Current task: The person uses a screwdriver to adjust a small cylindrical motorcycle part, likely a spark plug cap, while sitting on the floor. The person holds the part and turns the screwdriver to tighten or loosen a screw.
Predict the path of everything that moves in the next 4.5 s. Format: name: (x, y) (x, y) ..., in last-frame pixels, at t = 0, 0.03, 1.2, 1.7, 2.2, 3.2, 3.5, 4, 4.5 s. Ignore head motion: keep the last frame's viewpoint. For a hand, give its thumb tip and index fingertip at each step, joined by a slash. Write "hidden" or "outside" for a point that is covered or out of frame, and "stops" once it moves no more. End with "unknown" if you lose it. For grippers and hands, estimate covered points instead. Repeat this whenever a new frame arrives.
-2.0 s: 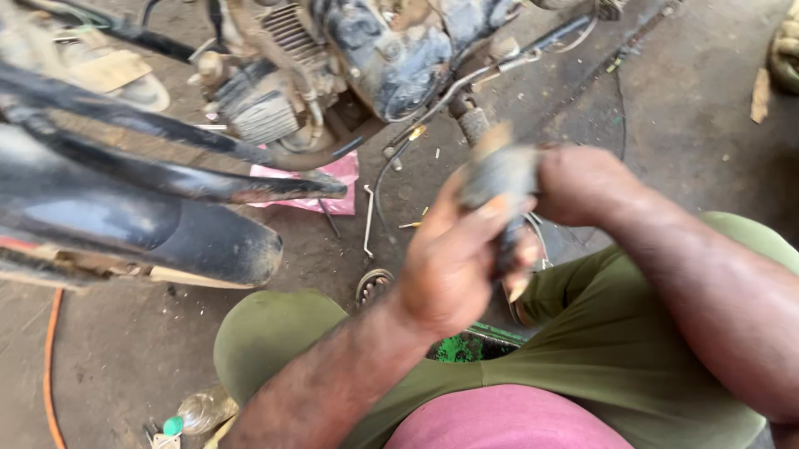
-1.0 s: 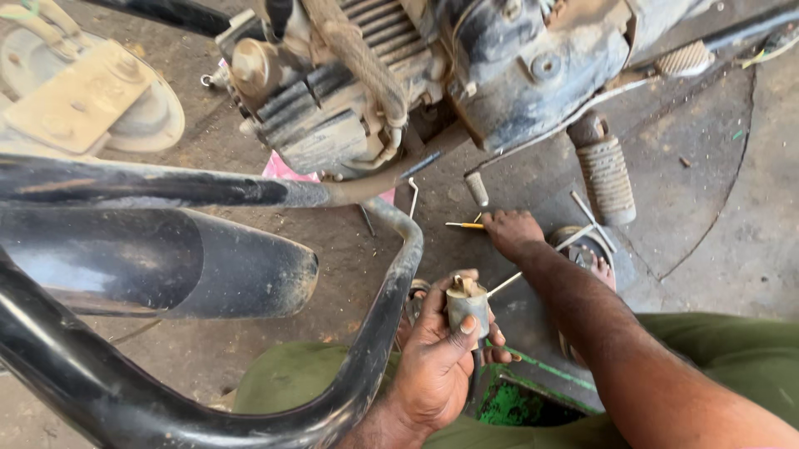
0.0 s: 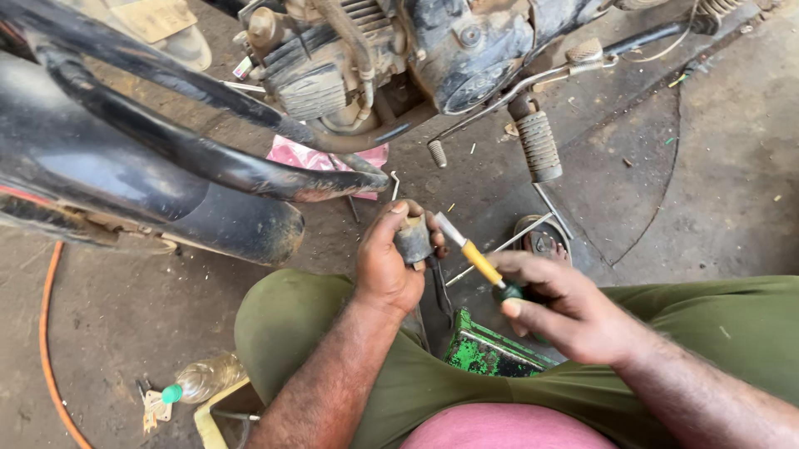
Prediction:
grey cylindrical ignition coil with black cable: (413, 234) (414, 235) (439, 247) (416, 244) (417, 252) (419, 252) (418, 252) (418, 251) (431, 261)
green-handled screwdriver with yellow sleeve: (497, 283) (492, 287) (463, 312) (466, 294) (472, 284) (487, 295) (491, 296) (497, 296) (514, 274)
left hand: (398, 208)/(413, 213) (398, 209)/(412, 213) (450, 217)/(447, 229) (407, 201)/(422, 217) (414, 209)/(426, 226) (395, 206)/(424, 232) (395, 209)/(425, 235) (392, 209)/(427, 235) (406, 214)/(441, 242)
right hand: (504, 309)/(482, 263) (501, 311)/(480, 265) (466, 316)/(463, 305) (488, 304)/(477, 250) (471, 305)/(451, 259) (465, 306)/(447, 261) (465, 308)/(447, 263) (466, 309)/(448, 264) (486, 279)/(477, 237)

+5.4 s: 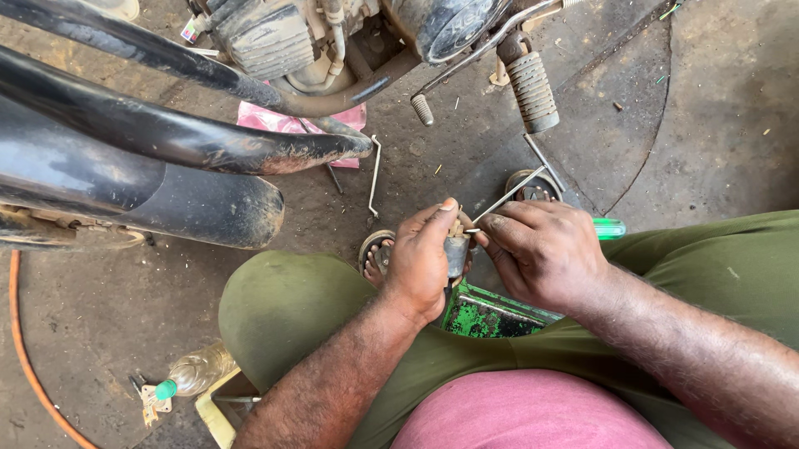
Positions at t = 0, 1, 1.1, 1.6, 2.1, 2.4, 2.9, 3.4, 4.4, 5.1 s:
grey cylindrical ignition coil with black cable: (456, 248) (459, 252) (458, 253) (457, 252) (456, 253) (457, 251) (453, 246) (460, 243) (435, 209) (437, 223)
green-handled screwdriver with yellow sleeve: (539, 229) (542, 231) (541, 232) (541, 232) (539, 236) (541, 233) (516, 264) (522, 260) (524, 291) (521, 263)
left hand: (448, 204)/(466, 227) (451, 209)/(469, 231) (452, 210)/(469, 233) (450, 210)/(466, 233) (449, 209)/(465, 234) (449, 210)/(465, 233) (441, 215)/(454, 232) (452, 217)/(458, 223) (457, 220)/(432, 175) (477, 237)/(461, 204)
right hand: (483, 243)/(481, 226) (481, 244)/(483, 225) (479, 246)/(480, 227) (481, 247)/(478, 228) (480, 249)/(477, 230) (480, 247)/(478, 228) (472, 252)/(480, 262) (477, 247)/(484, 253) (504, 234)/(491, 247) (506, 263)/(508, 277)

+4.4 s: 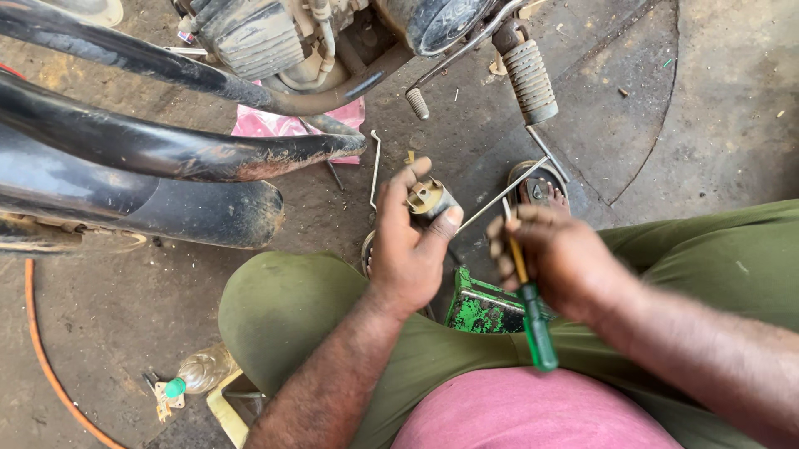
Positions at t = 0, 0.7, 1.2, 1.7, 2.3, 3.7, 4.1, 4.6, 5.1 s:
grey cylindrical ignition coil with black cable: (432, 205) (433, 219) (443, 243) stops
green-handled screwdriver with yellow sleeve: (526, 284) (521, 257) (520, 265) (517, 265) (516, 267) stops
left hand: (455, 215)/(428, 170) (475, 232)/(458, 199) (483, 253)/(470, 227) (479, 241)/(462, 222) (481, 241)/(464, 224) stops
right hand: (504, 227)/(491, 241) (505, 257)/(508, 271) (502, 265)/(507, 281) (498, 265)/(509, 280) (498, 270)/(497, 272) (499, 273)/(498, 275) (500, 275)/(498, 276) (500, 272)/(499, 279) (499, 270)/(504, 280)

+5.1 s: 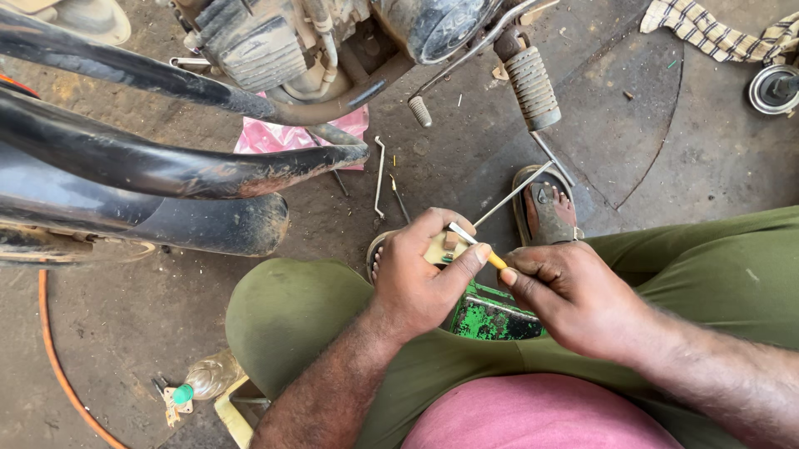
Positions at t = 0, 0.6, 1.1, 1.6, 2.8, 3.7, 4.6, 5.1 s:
grey cylindrical ignition coil with black cable: (443, 248) (445, 250) (452, 253) (455, 254) (456, 252) (454, 255) stops
green-handled screwdriver with yellow sleeve: (518, 278) (526, 291) (542, 292) (538, 297) (522, 307) (531, 309) (526, 311) (520, 309)
left hand: (484, 250)/(470, 235) (484, 252)/(470, 235) (505, 275)/(471, 230) (512, 290)/(464, 226) (510, 265)/(459, 229) (504, 276)/(457, 234) (504, 271)/(455, 253) (507, 266)/(457, 249)
right hand: (501, 277)/(506, 286) (505, 280)/(511, 310) (517, 282)/(502, 296) (513, 280)/(505, 302) (497, 283)/(475, 290) (502, 286)/(504, 312) (498, 291)/(508, 320) (496, 288)/(501, 315)

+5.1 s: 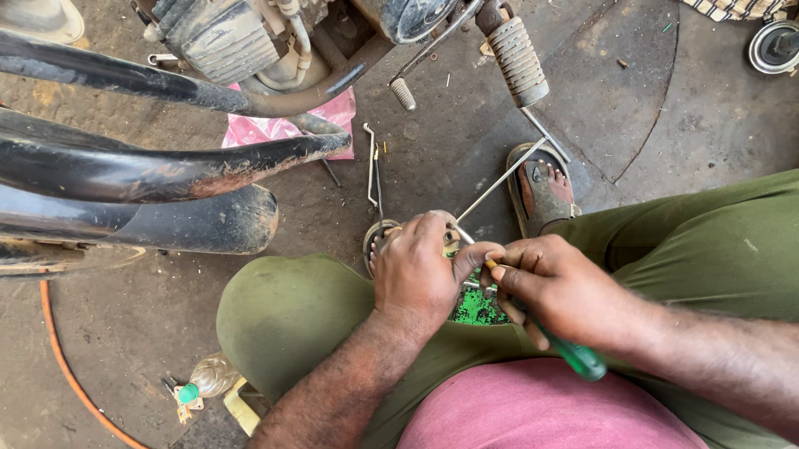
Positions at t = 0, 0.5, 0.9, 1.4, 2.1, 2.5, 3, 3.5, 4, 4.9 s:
left hand: (500, 248)/(449, 234) (494, 250)/(450, 223) (492, 254)/(453, 228) (496, 256)/(451, 224) (500, 254)/(447, 213) (499, 255)/(445, 218) (497, 262)/(445, 222) (494, 256)/(444, 223) (495, 260)/(445, 227) (493, 260)/(443, 231)

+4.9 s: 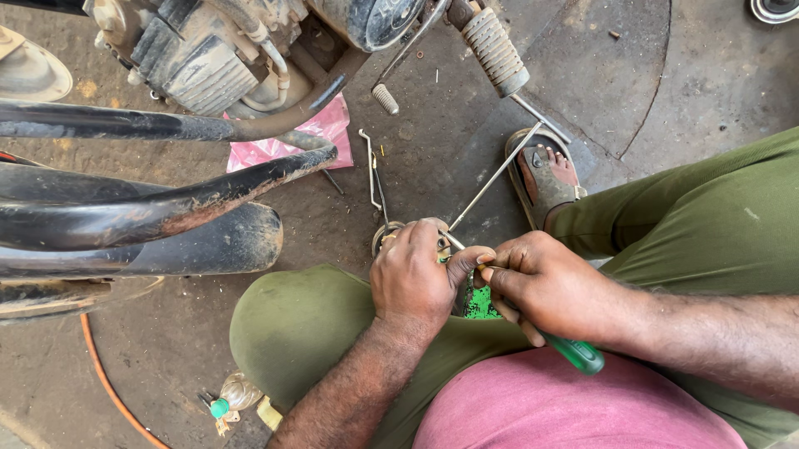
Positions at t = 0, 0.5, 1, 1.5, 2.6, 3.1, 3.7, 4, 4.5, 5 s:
grey cylindrical ignition coil with black cable: (441, 247) (432, 240) (416, 241) (419, 250) stops
green-handled screwdriver with yellow sleeve: (511, 292) (506, 265) (504, 269) (502, 282) (496, 278) stops
left hand: (491, 253)/(441, 229) (487, 251)/(444, 221) (465, 254)/(445, 226) (464, 247)/(444, 230) (464, 240)/(443, 229) stops
right hand: (481, 274)/(501, 304) (480, 256)/(480, 272) (486, 273)/(486, 271) (478, 278)/(501, 298) (478, 277)/(486, 287) (481, 277)/(496, 287) (479, 277)/(492, 286) (478, 277)/(489, 285) (482, 278)/(496, 289) (482, 277)/(503, 292)

